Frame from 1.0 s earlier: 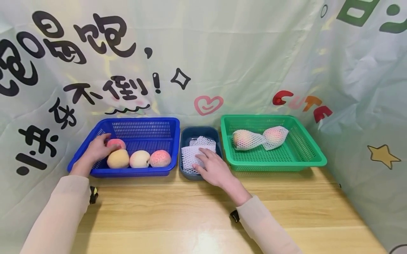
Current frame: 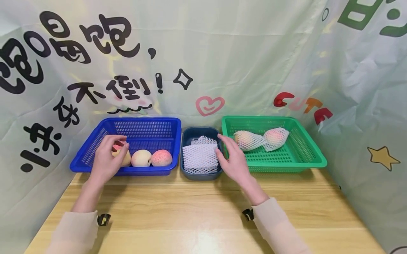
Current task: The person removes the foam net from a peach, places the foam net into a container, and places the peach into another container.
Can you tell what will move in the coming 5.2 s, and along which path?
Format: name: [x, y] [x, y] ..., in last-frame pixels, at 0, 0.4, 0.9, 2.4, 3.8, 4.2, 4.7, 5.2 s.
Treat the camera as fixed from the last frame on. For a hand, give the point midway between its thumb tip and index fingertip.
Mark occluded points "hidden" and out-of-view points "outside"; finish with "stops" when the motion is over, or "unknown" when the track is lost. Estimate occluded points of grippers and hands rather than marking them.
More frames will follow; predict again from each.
yellow peach with red blush: [244, 140] [244, 140] [241, 140] [243, 139] [240, 132] [236, 137] [225, 153] [214, 175]
white foam net: [250, 141] [250, 141] [243, 141] [243, 142] [241, 136] [238, 143] [230, 157] [219, 177]
left hand: [128, 142] [143, 158] [156, 169] stops
right hand: [220, 142] [237, 136] [244, 139] [244, 137] [247, 127] [242, 134] [231, 151] [218, 175]

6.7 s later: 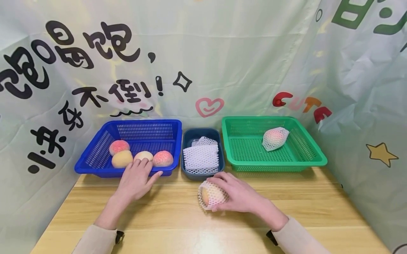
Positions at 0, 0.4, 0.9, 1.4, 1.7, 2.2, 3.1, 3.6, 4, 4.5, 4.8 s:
left hand: [159, 171] [159, 171] [159, 171] [159, 171] [159, 171] [159, 170] [186, 170] [210, 185] [221, 197] stops
right hand: [213, 196] [216, 183] [234, 167] [250, 164] [258, 163] stops

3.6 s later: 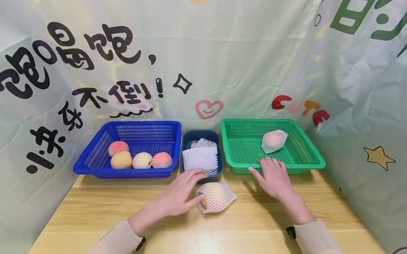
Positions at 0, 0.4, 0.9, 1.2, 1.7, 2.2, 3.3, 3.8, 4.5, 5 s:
yellow peach with red blush: [214, 197] [215, 197] [216, 197] [216, 198] [215, 198] [214, 192] [204, 168] [203, 167] [213, 158] [215, 157]
white foam net: [217, 198] [220, 198] [221, 199] [221, 199] [220, 200] [219, 193] [208, 167] [204, 167] [213, 159] [215, 158]
left hand: [209, 186] [220, 199] [223, 199] [222, 199] [221, 201] [219, 197] [210, 171] [208, 170] [201, 159] [203, 164]
right hand: [258, 167] [258, 167] [258, 167] [258, 167] [257, 166] [258, 164] [222, 163] [211, 162] [224, 156] [227, 155]

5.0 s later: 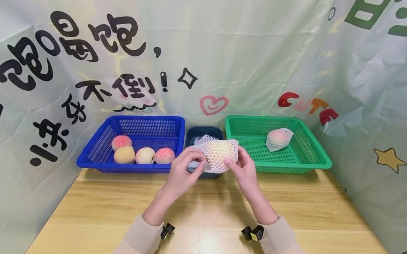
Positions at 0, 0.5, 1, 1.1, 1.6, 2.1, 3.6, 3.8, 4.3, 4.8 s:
yellow peach with red blush: [220, 155] [219, 155] [213, 161] [213, 161] [212, 159] [207, 159] [199, 155] [197, 153] [193, 149] [180, 139]
white foam net: [219, 156] [219, 156] [211, 163] [211, 163] [212, 162] [213, 159] [222, 157] [223, 156] [224, 156] [222, 153]
left hand: [208, 161] [211, 160] [206, 169] [206, 169] [204, 167] [206, 164] [204, 156] [202, 155] [197, 152] [182, 141]
right hand: [232, 153] [229, 153] [221, 158] [220, 158] [221, 157] [224, 157] [231, 155] [232, 154] [233, 154] [234, 150]

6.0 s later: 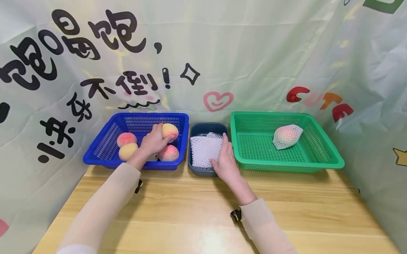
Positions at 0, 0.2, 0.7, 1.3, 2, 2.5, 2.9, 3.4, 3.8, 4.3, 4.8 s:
left hand: [171, 129] [172, 132] [174, 135] [174, 136] [173, 128] [166, 131] [166, 152] [171, 165] stops
right hand: [221, 147] [217, 150] [211, 151] [204, 162] [206, 163] [209, 167] [206, 168] [203, 167] [203, 162] [224, 143] [255, 130]

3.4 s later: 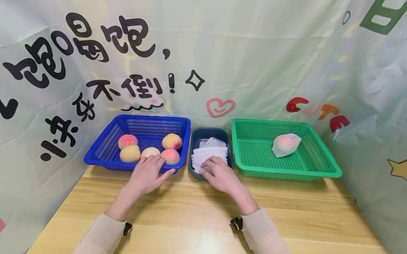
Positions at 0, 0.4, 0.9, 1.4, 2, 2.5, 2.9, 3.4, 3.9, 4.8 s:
pink peach in white foam net: [286, 145] [286, 145] [286, 145] [286, 145] [286, 145] [285, 145] [283, 145] [284, 144] [285, 144] [277, 142]
right hand: [204, 170] [205, 165] [227, 147] [256, 136] [273, 139] [281, 141] [283, 139] [286, 140] [290, 142] [281, 138]

